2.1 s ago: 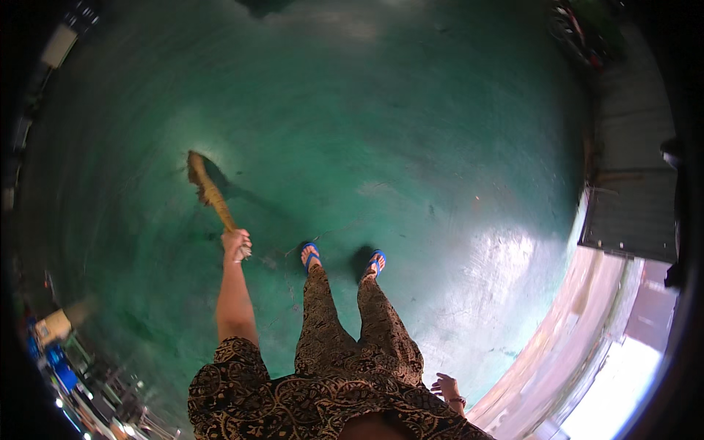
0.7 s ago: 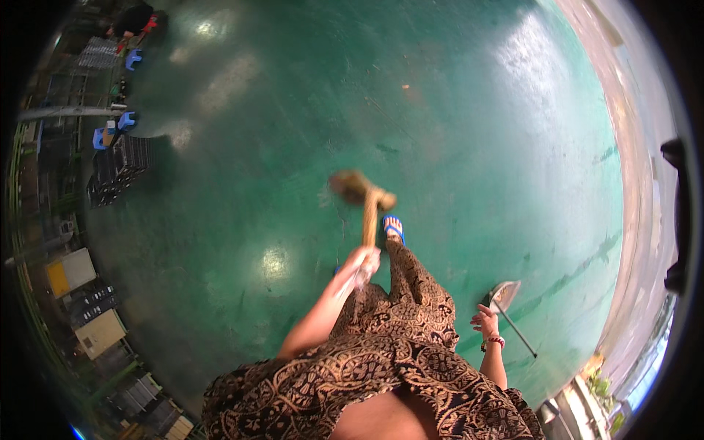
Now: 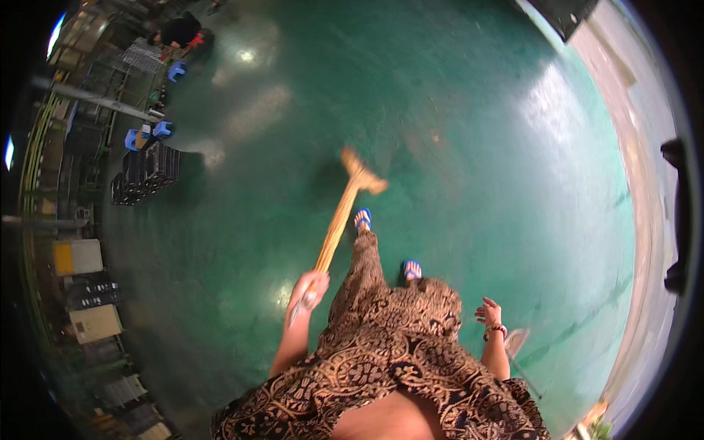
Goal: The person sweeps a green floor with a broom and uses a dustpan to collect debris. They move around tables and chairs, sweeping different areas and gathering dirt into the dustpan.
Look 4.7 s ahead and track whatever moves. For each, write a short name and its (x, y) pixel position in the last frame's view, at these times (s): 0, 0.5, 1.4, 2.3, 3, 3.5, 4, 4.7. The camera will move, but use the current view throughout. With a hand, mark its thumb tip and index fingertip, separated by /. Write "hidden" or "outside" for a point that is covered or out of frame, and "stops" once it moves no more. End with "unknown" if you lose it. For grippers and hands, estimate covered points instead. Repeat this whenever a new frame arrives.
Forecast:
straw broom with yellow handle: (344, 209) (249, 209) (256, 171) (215, 178) (190, 147) (179, 267) (172, 252) (170, 136)
left hand: (323, 273)/(322, 276) (260, 225)/(255, 229) (276, 208)/(276, 209) (239, 193)/(234, 197) (202, 167)/(204, 168) (193, 248)/(193, 249) (182, 237)/(185, 241) (173, 141)/(174, 140)
right hand: (484, 305)/(483, 298) (449, 257)/(447, 251) (448, 176)/(447, 176) (359, 114)/(366, 113) (313, 92)/(316, 97) (244, 107)/(250, 109) (231, 85)/(243, 83) (228, 99)/(234, 100)

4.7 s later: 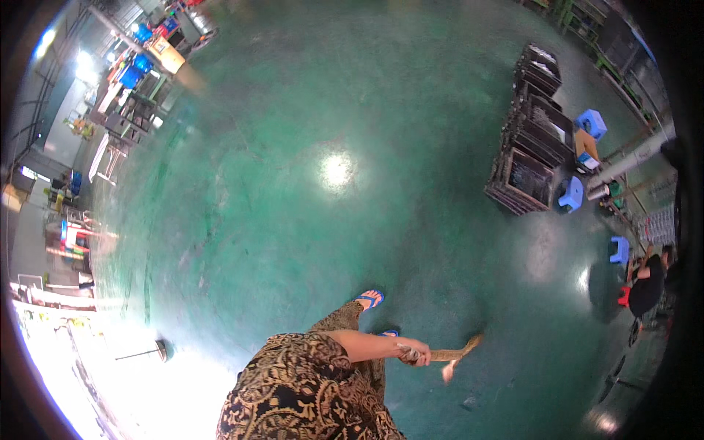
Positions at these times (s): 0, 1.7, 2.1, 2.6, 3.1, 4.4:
straw broom with yellow handle: (445, 355) (487, 395) outside outside outside outside
left hand: (428, 357)/(426, 362) (477, 368)/(483, 368) (404, 427)/(405, 422) (435, 439)/(439, 437) outside outside
right hand: (393, 428)/(391, 426) (308, 373)/(308, 369) (278, 382)/(280, 382) (271, 318)/(274, 316) (249, 391)/(249, 386) outside

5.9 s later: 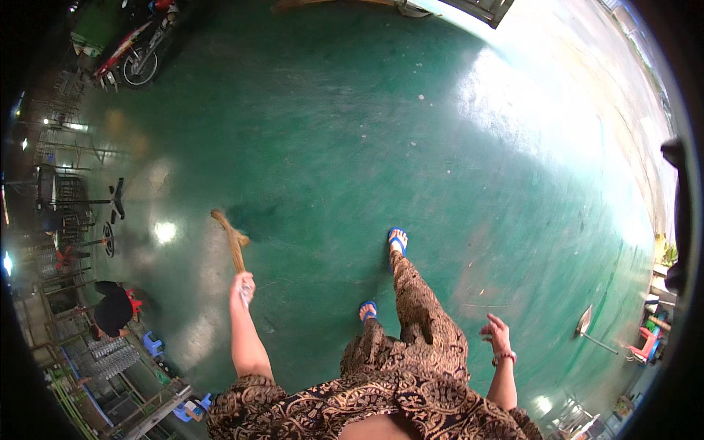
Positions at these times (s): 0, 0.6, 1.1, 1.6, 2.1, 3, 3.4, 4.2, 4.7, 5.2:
straw broom with yellow handle: (234, 244) (408, 144) (457, 126) (284, 33) (391, 20) outside outside outside (526, 32) (555, 137)
left hand: (251, 274)/(245, 278) (390, 209)/(383, 187) (412, 164)/(414, 166) (292, 56)/(288, 58) (382, 47)/(378, 38) outside (471, 10)/(466, 7) outside (510, 37)/(510, 35) (527, 113)/(530, 117)
right hand: (490, 327)/(488, 318) (494, 345)/(491, 338) (480, 291)/(478, 285) (509, 219)/(505, 215) (513, 257)/(510, 258) (544, 133)/(542, 136) (520, 108)/(517, 115) (525, 89)/(523, 94) (442, 101)/(440, 112) (427, 128)/(423, 138)

